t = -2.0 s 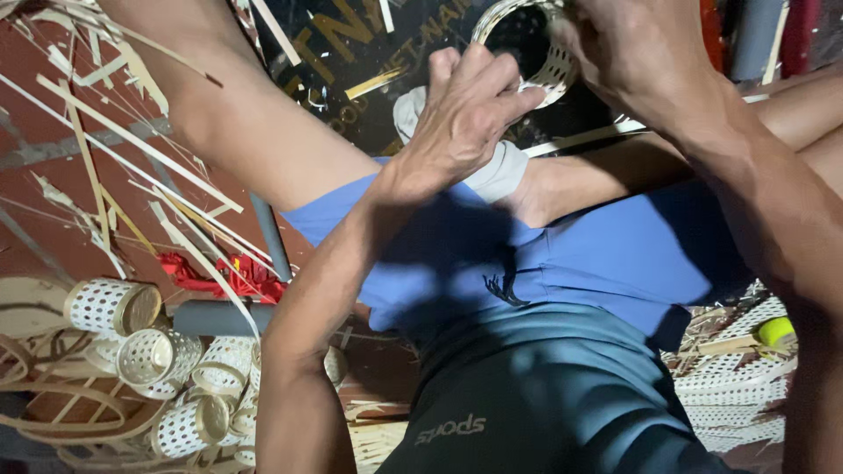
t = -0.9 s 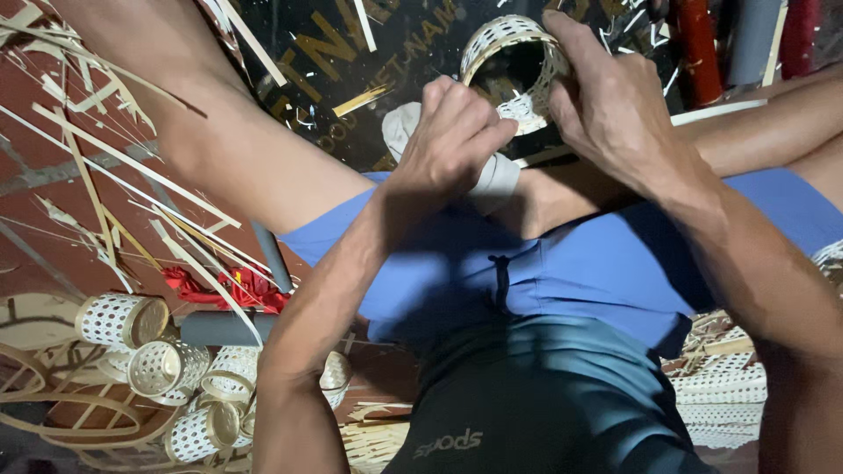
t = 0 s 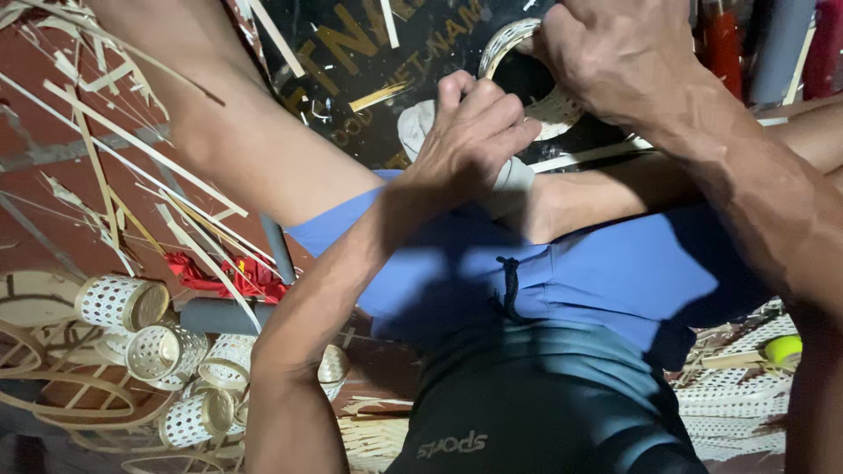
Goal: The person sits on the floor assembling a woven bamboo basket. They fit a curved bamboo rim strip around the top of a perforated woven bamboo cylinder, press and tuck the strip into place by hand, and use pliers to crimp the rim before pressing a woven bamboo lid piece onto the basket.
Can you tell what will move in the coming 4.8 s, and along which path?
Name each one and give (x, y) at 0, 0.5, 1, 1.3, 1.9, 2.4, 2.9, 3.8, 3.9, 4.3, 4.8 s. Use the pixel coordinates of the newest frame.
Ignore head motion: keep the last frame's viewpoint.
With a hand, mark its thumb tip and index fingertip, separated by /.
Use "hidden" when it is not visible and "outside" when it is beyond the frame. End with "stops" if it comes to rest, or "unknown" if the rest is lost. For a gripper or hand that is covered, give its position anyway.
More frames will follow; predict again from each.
perforated woven bamboo cylinder: (529, 76) (539, 74) (538, 76) (526, 89) (510, 104) (522, 99) (518, 69) (548, 89) stops
curved bamboo rim strip: (507, 39) (533, 22) (533, 24) (527, 63) (509, 63) (530, 66) (543, 4) (451, 4) outside outside outside
red-handled pliers: (826, 46) (826, 46) (826, 46) (826, 46) (826, 46) (826, 46) (826, 46) (826, 46) (826, 46) outside outside
left hand: (519, 144)/(534, 127) (517, 135)/(531, 121) (508, 141)/(529, 121) (491, 166)/(520, 147) (481, 167)/(497, 152) (492, 162)/(502, 149) (493, 131)/(495, 107) (415, 20)/outside outside outside outside
right hand: (533, 47)/(569, 33) (610, 84)/(617, 69) (585, 62)/(594, 48) (575, 160)/(546, 132) (554, 158)/(533, 140) (579, 149)/(572, 126) (596, 13)/outside outside outside outside outside

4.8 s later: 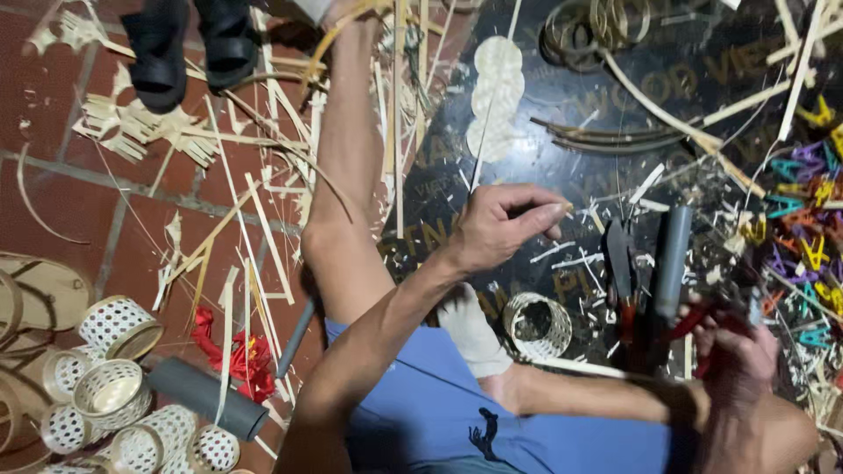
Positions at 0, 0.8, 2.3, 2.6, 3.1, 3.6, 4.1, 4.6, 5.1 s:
perforated woven bamboo cylinder: (537, 325) (537, 325) (537, 325) (537, 325) (537, 325) (537, 325) (537, 325) (537, 325) (540, 349)
curved bamboo rim strip: (564, 211) (466, 201) (552, 351) (572, 401) (612, 419) (582, 404) (542, 332) (540, 326) (537, 325)
red-handled pliers: (718, 316) (561, 330) hidden hidden (685, 389) stops
left hand: (556, 211)/(569, 206) (514, 260)/(515, 250) (423, 293)/(434, 304) (459, 334)/(477, 330) (485, 360)/(498, 351) (470, 346)/(485, 333) (495, 390)/(509, 382) (490, 382)/(507, 371) (508, 362)/(505, 359)
right hand: (724, 329)/(715, 308) (557, 340)/(568, 275) (656, 374)/(633, 350) (687, 416)/(669, 401) (731, 447)/(710, 455) (686, 420)/(669, 401) (539, 419)/(537, 406) (535, 413)/(532, 398) (528, 412)/(528, 399)

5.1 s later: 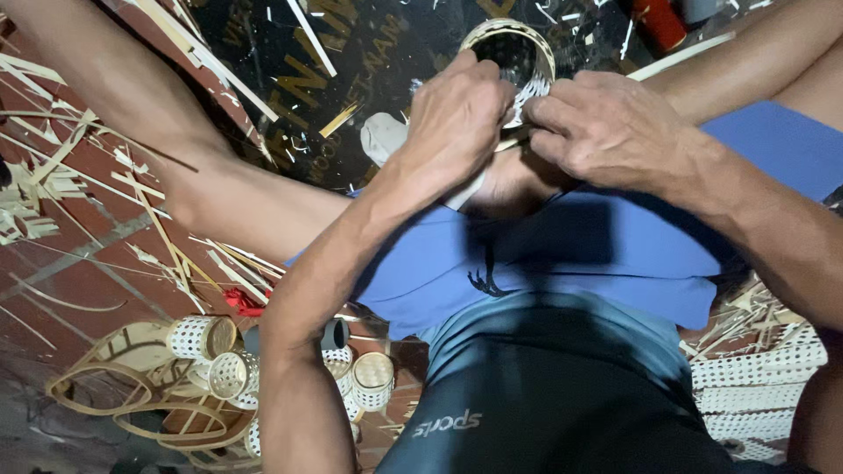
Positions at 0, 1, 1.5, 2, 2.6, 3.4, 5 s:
perforated woven bamboo cylinder: (512, 68) (509, 61) (520, 61) (523, 62) (521, 57) (516, 44) (530, 61)
curved bamboo rim strip: (510, 29) (514, 33) (531, 27) (537, 30) (533, 25) (515, 13) (526, 14)
left hand: (501, 110)/(498, 109) (505, 138)/(504, 116) (533, 152)/(517, 124) (519, 152)/(518, 128) (515, 141)/(532, 115) (514, 124)/(518, 107) (521, 122)/(555, 100)
right hand: (557, 150)/(549, 135) (532, 136)/(534, 119) (587, 113)/(568, 99) (587, 119)/(567, 108) (573, 111)/(562, 103) (563, 101)/(552, 89) (581, 54)/(574, 17)

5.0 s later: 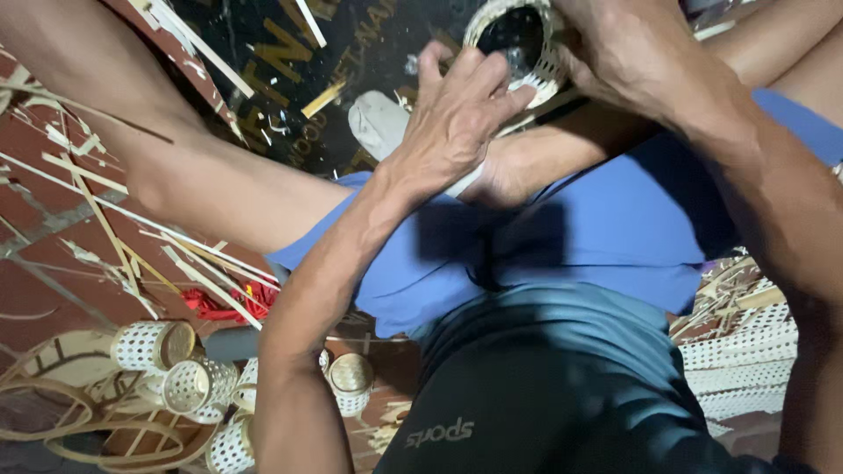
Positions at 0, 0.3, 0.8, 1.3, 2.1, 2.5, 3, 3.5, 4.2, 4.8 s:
perforated woven bamboo cylinder: (516, 50) (517, 47) (498, 65) (482, 70) (467, 89) (464, 102) (465, 99) (467, 113) (469, 108) (474, 107)
curved bamboo rim strip: (507, 5) (511, 1) (493, 23) (474, 42) (456, 60) (448, 72) (444, 69) (460, 93) (463, 89) (465, 80)
left hand: (501, 114)/(534, 92) (500, 113)/(535, 89) (473, 129)/(480, 113) (417, 172)/(440, 161) (443, 186)/(443, 182) (441, 169)/(446, 166) (443, 174)/(460, 157) (461, 178)/(458, 169) (481, 169)/(466, 167) (469, 175)/(457, 179)
right hand: (559, 49)/(553, 12) (562, 54)/(565, 13) (537, 120)/(531, 107) (518, 147)/(520, 139) (534, 145)/(531, 127) (527, 166)/(520, 141) (526, 157)/(512, 134) (514, 155)/(517, 135) (530, 138)/(517, 116) (547, 145)/(528, 128)

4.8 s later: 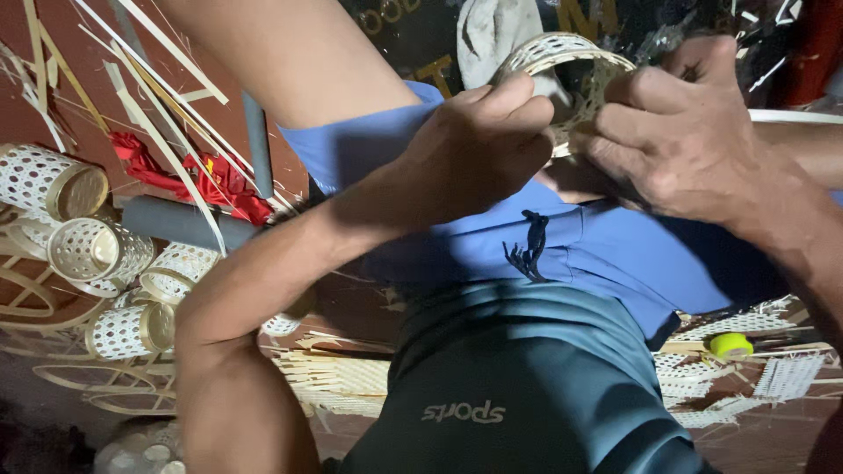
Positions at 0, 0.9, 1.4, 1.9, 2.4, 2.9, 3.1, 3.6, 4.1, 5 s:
perforated woven bamboo cylinder: (566, 87) (567, 105) (585, 99) (578, 82) (558, 77) (566, 95) (566, 94) (551, 122) (558, 77) (608, 14)
curved bamboo rim strip: (574, 54) (573, 74) (595, 55) (578, 44) (562, 32) (564, 36) (564, 34) (548, 90) (563, 12) outside
left hand: (533, 157)/(519, 156) (491, 97)/(492, 99) (524, 151)/(538, 81) (531, 120)/(524, 55) (515, 100)/(514, 36) (520, 87)/(534, 32) (519, 87)/(533, 34) (517, 103)/(529, 70) (506, 61)/(509, 20) (582, 67)/outside
right hand: (605, 160)/(598, 134) (606, 181)/(594, 163) (622, 177)/(603, 162) (569, 169)/(558, 149) (561, 158)/(559, 112) (607, 44)/(635, 57) (596, 40)/(633, 56) (582, 109)/(584, 79) unknown

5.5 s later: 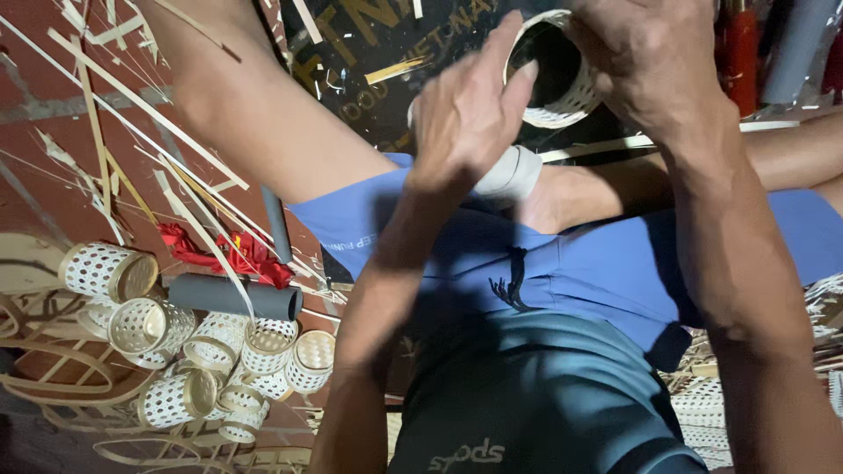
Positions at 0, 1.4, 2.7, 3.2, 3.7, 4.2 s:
perforated woven bamboo cylinder: (553, 70) (536, 45) (567, 80) (574, 94) (571, 101) (539, 34)
curved bamboo rim strip: (537, 18) outside (565, 112) (570, 119) (569, 110) outside
left hand: (520, 69)/(508, 13) (518, 2)/outside (503, 6)/(529, 20) (496, 35)/(519, 18) (509, 79)/(512, 17) (492, 58)/(481, 10)
right hand: (585, 40)/(590, 30) (568, 5)/outside outside/(620, 7) outside/(614, 2) outside/(611, 1) (603, 6)/outside

